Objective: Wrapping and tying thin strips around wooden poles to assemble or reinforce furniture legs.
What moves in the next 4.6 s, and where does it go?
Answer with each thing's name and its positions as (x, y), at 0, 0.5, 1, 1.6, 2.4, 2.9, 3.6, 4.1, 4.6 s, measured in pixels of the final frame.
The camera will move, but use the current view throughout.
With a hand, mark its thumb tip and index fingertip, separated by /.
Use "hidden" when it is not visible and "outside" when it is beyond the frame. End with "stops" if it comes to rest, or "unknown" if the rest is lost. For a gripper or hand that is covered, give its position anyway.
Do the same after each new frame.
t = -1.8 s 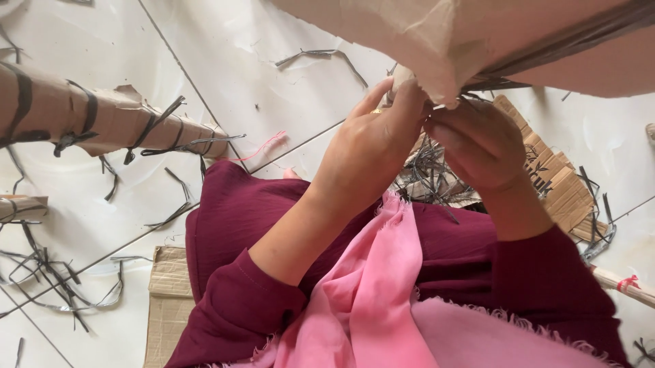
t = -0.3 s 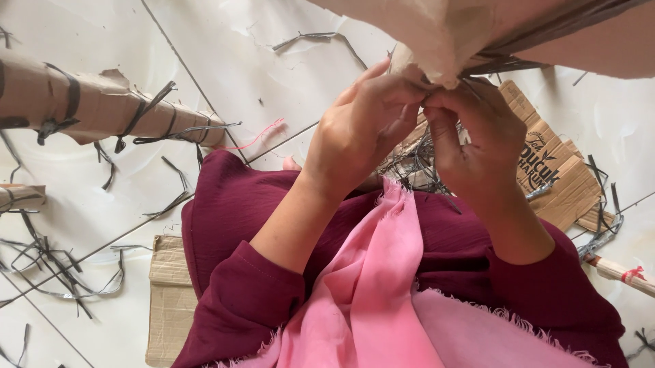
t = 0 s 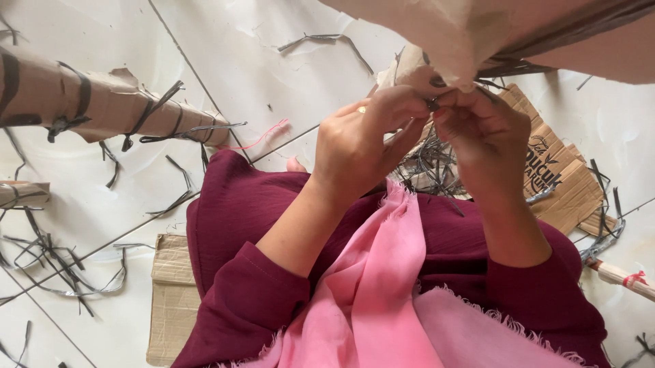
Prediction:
thin dark gray tying strip: (432, 103) (432, 100) (432, 102) (419, 101) stops
thin dark gray tying strip: hidden hidden hidden hidden hidden hidden (392, 164) (432, 155) (427, 176)
left hand: (418, 113)/(412, 98) (421, 112)/(415, 98) (416, 108)/(402, 92) (382, 210)/(369, 180) (388, 243)/(384, 217) (359, 256)/(368, 238) (363, 257)/(369, 247) (352, 234)/(358, 200) (382, 197)/(389, 177)
right hand: (438, 121)/(439, 102) (439, 120)/(437, 104) (447, 110)/(489, 91) (412, 220)/(413, 211) (436, 176)/(421, 172) (422, 160)/(425, 156) (394, 170)/(399, 164) (447, 148)/(437, 148) (456, 154)/(453, 146)

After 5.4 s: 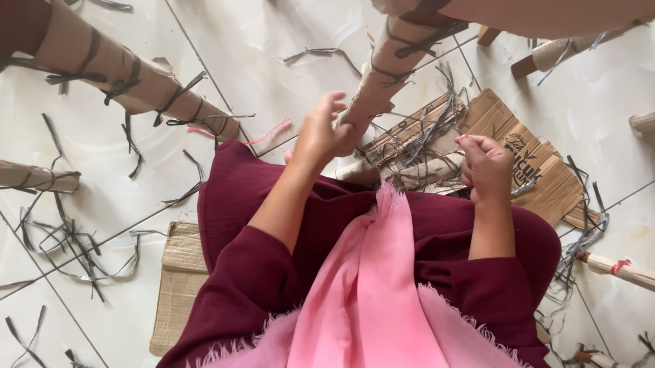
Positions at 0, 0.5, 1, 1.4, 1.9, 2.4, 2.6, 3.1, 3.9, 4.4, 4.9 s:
thin dark gray tying strip: (454, 146) (390, 142) (399, 144) (418, 136) (435, 115) (421, 94) (422, 96) (421, 94) (408, 120) (397, 128) (399, 127)
left hand: (353, 127)/(345, 96) (374, 147)/(369, 133) (360, 137)/(347, 128) (359, 118)/(341, 100) (383, 110)/(359, 91) (386, 111)/(366, 87) (380, 107)/(374, 89) (356, 66)/(356, 46) (377, 122)/(378, 118) (393, 137)/(394, 138) (392, 132)/(399, 135)
right hand: (464, 137)/(460, 139) (395, 142)/(393, 138) (381, 143)/(387, 136) (427, 120)/(426, 126) (455, 113)/(443, 110) (439, 91)/(431, 90) (439, 80)/(432, 80) (428, 80)/(430, 77) (412, 133)/(412, 130) (395, 144)/(394, 144) (397, 146)/(394, 140)

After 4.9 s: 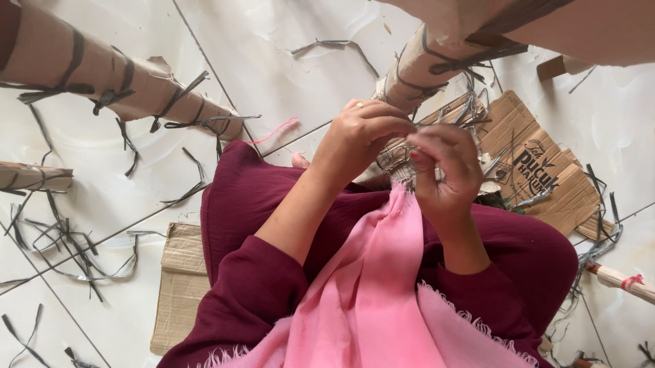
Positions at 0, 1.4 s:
right hand: (410, 144)/(408, 137) (434, 118)/(416, 131)

